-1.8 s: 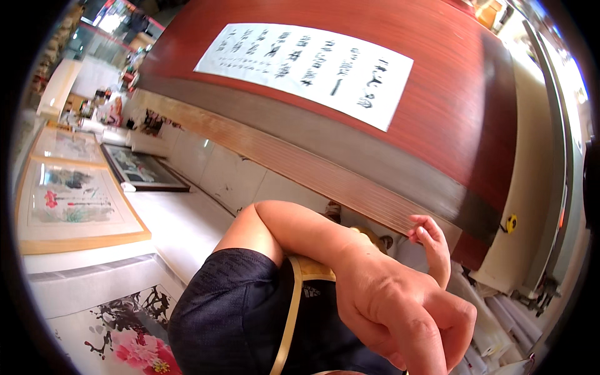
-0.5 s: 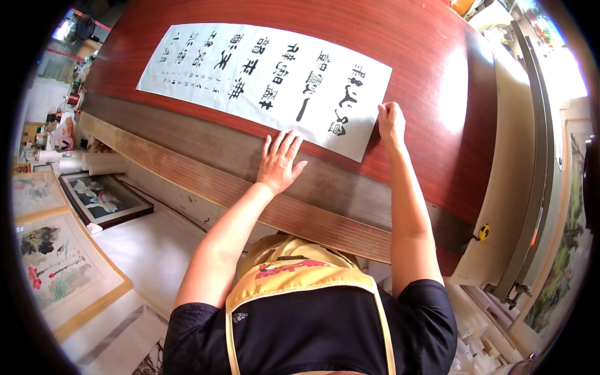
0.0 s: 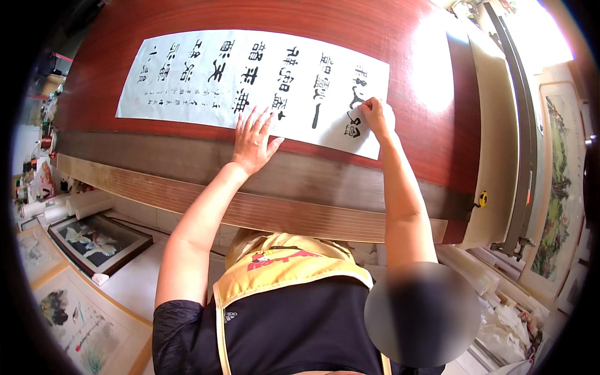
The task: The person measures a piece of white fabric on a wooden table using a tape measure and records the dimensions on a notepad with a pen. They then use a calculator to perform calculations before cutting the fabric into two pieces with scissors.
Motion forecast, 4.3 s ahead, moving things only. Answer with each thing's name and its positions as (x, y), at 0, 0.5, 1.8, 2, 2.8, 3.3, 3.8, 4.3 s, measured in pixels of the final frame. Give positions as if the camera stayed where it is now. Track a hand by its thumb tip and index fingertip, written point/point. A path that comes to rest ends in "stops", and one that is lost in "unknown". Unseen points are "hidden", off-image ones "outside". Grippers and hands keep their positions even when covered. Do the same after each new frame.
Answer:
white calligraphy paper sheet: (251, 82) (256, 83) (256, 83) (256, 83) (237, 78) (202, 81) (189, 75) (202, 78)
left hand: (281, 140)/(275, 113) (276, 147)/(273, 118) (275, 148)/(274, 119) (275, 148)/(274, 119) (280, 144)/(277, 116) (241, 97)/(256, 94) (167, 93)/(168, 95) (140, 91)/(139, 90)
right hand: (361, 106)/(366, 107) (408, 120)/(408, 121) (384, 114)/(385, 116) (452, 183)/(450, 178) (372, 142)/(390, 136) (282, 95)/(269, 77) (191, 128)/(187, 121) (244, 164)/(243, 170)

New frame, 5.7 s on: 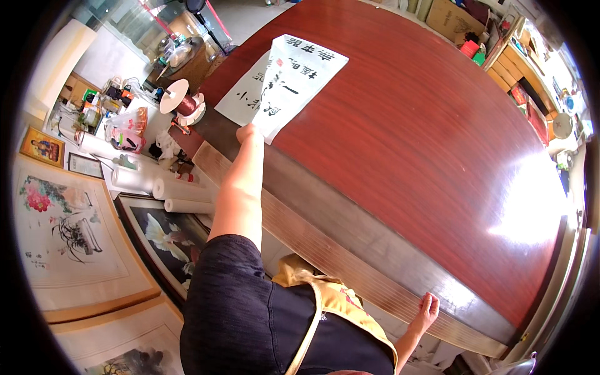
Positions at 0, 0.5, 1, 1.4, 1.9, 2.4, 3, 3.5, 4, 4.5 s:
white calligraphy paper sheet: (286, 82) (286, 70) (316, 80) stops
white silky fabric piece: hidden hidden hidden hidden hidden hidden (453, 315) (453, 315) (448, 312) (433, 312)
yellow cloth: hidden hidden hidden (430, 311) (430, 311) (430, 311) (438, 317) (446, 299) (437, 332) (437, 332)
left hand: (253, 123)/(253, 124) (250, 105)/(248, 106) (385, 216)/(402, 192) (362, 292)/(394, 299) (352, 278)/(392, 278) (365, 297)/(388, 303) (388, 322)/(420, 313) (384, 319)/(409, 320) (384, 313)/(401, 322) (392, 315)/(416, 312)
right hand: (429, 295)/(426, 296) (419, 315)/(417, 315) (382, 355)/(374, 353) (358, 334)/(358, 330) (395, 312)/(396, 312) (405, 288)/(415, 286) (429, 295)/(441, 301) (434, 280)/(442, 278) (440, 297)/(440, 301) (411, 305)/(409, 306)

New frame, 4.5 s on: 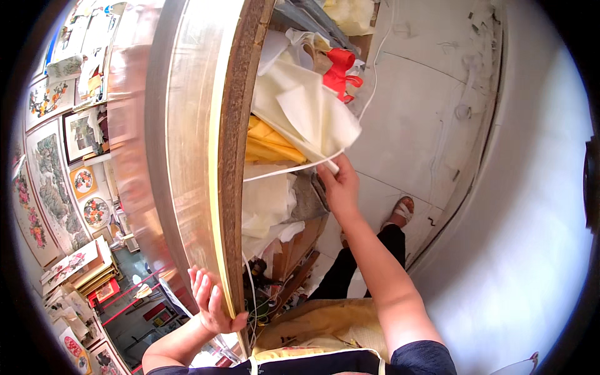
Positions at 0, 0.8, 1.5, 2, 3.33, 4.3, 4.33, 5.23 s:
white silky fabric piece: (305, 111) (480, 223) (63, 105) (143, 57) (128, 110) (121, 130) (119, 132) (128, 130)
left hand: (244, 314)/(216, 287) (248, 301)/(227, 277) (249, 304)/(226, 278) (200, 166)/(198, 146) (167, 199)/(175, 200) (172, 190)/(174, 178) (169, 189)/(172, 176) (179, 205)/(183, 195)
right hand: (318, 166)/(324, 166) (506, 235)/(512, 232) (148, 234)/(152, 227) (151, 56)/outside outside (135, 170)/(124, 137) (137, 177)/(124, 143) (171, 149)/(169, 108)

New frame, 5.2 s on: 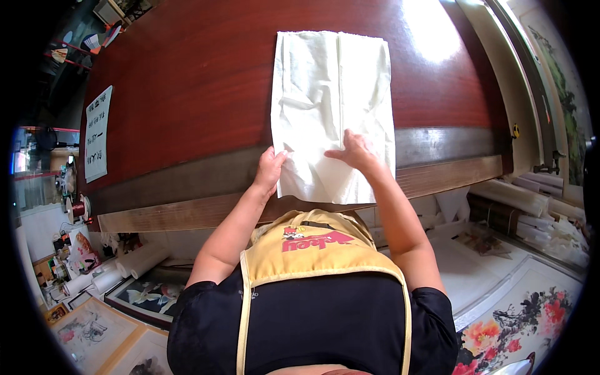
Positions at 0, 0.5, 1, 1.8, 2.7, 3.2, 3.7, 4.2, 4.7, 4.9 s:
white silky fabric piece: (333, 114) (321, 114) (316, 125) (331, 72) (330, 100) (326, 98) (299, 101) (294, 108) (321, 111) (309, 105)
left hand: (285, 152)/(289, 149) (239, 131)/(244, 129) (207, 167)/(212, 166) (172, 95)/(179, 93) (238, 151)/(238, 150) (316, 139)/(297, 115) (153, 130)/(161, 126) (158, 181)/(148, 178) (204, 161)/(191, 152) (199, 153)/(184, 143)
right hand: (330, 156)/(344, 139) (406, 107)/(410, 110) (429, 166)/(431, 169) (482, 73)/(476, 68) (431, 125)/(438, 124) (353, 100)/(356, 100) (419, 146)/(444, 132) (472, 136)/(475, 141) (394, 128)/(410, 112) (387, 123)/(401, 106)

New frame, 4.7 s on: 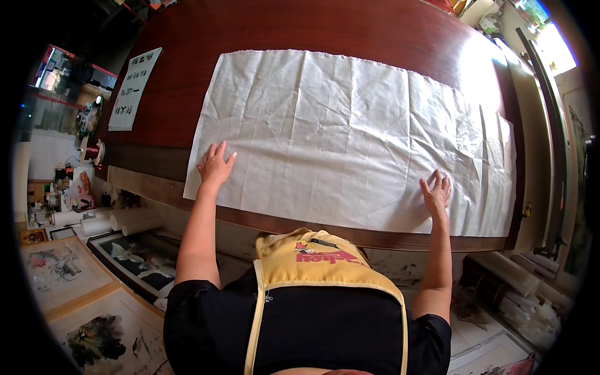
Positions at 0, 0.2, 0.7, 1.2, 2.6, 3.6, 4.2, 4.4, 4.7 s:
white silky fabric piece: (354, 141) (346, 131) (345, 127) (361, 122) stops
yellow and black tape measure: (527, 211) (527, 211) (527, 211) (527, 211) (532, 213) (521, 229) (467, 264) (469, 252) (509, 242)
left hand: (232, 155)/(221, 142) (230, 145)/(218, 131) (268, 139)/(259, 118) (324, 153)/(324, 130) (477, 231)/(482, 214) (500, 229)/(493, 228) (448, 240)/(441, 243) (422, 232)/(415, 238) (343, 224)/(340, 232)
right hand: (420, 180)/(439, 169) (414, 174)/(432, 161) (419, 202)/(432, 187) (372, 281)/(366, 276) (524, 208)/(527, 206) (521, 218)/(506, 209) (462, 257)/(446, 235) (451, 237)/(451, 225) (487, 215)/(490, 213)

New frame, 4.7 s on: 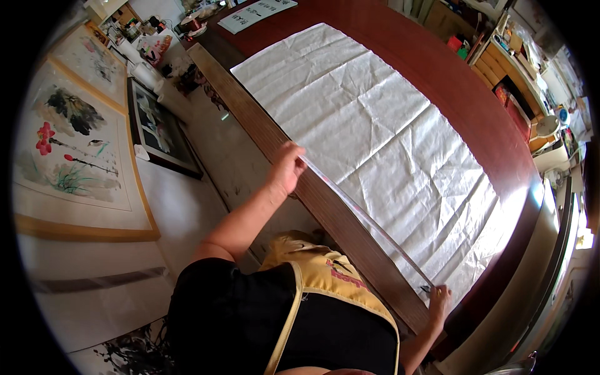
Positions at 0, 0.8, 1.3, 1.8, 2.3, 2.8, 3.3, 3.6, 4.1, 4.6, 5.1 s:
yellow and black tape measure: (436, 293) (418, 283) (429, 300) (406, 257) (397, 246) (394, 242) (394, 240) (395, 240) (394, 240) (393, 239) (375, 267)
left hand: (301, 149)/(295, 153) (360, 211)/(363, 219) (324, 163)/(326, 169) (318, 146)/(318, 143) (338, 187)/(336, 165) (341, 190)/(335, 165) (341, 189)/(335, 166) (341, 189)/(335, 166) (340, 190)/(334, 166) (325, 174)/(324, 158) (297, 93)/(309, 94)
right hand: (432, 288)/(436, 289) (415, 283)/(417, 280) (429, 298)/(432, 300) (404, 254)/(407, 257) (394, 242)/(398, 246) (391, 238)/(396, 243) (391, 237)/(396, 241) (392, 237)/(396, 241) (390, 237)/(395, 242) (386, 240)/(388, 238) (378, 279)/(376, 275)

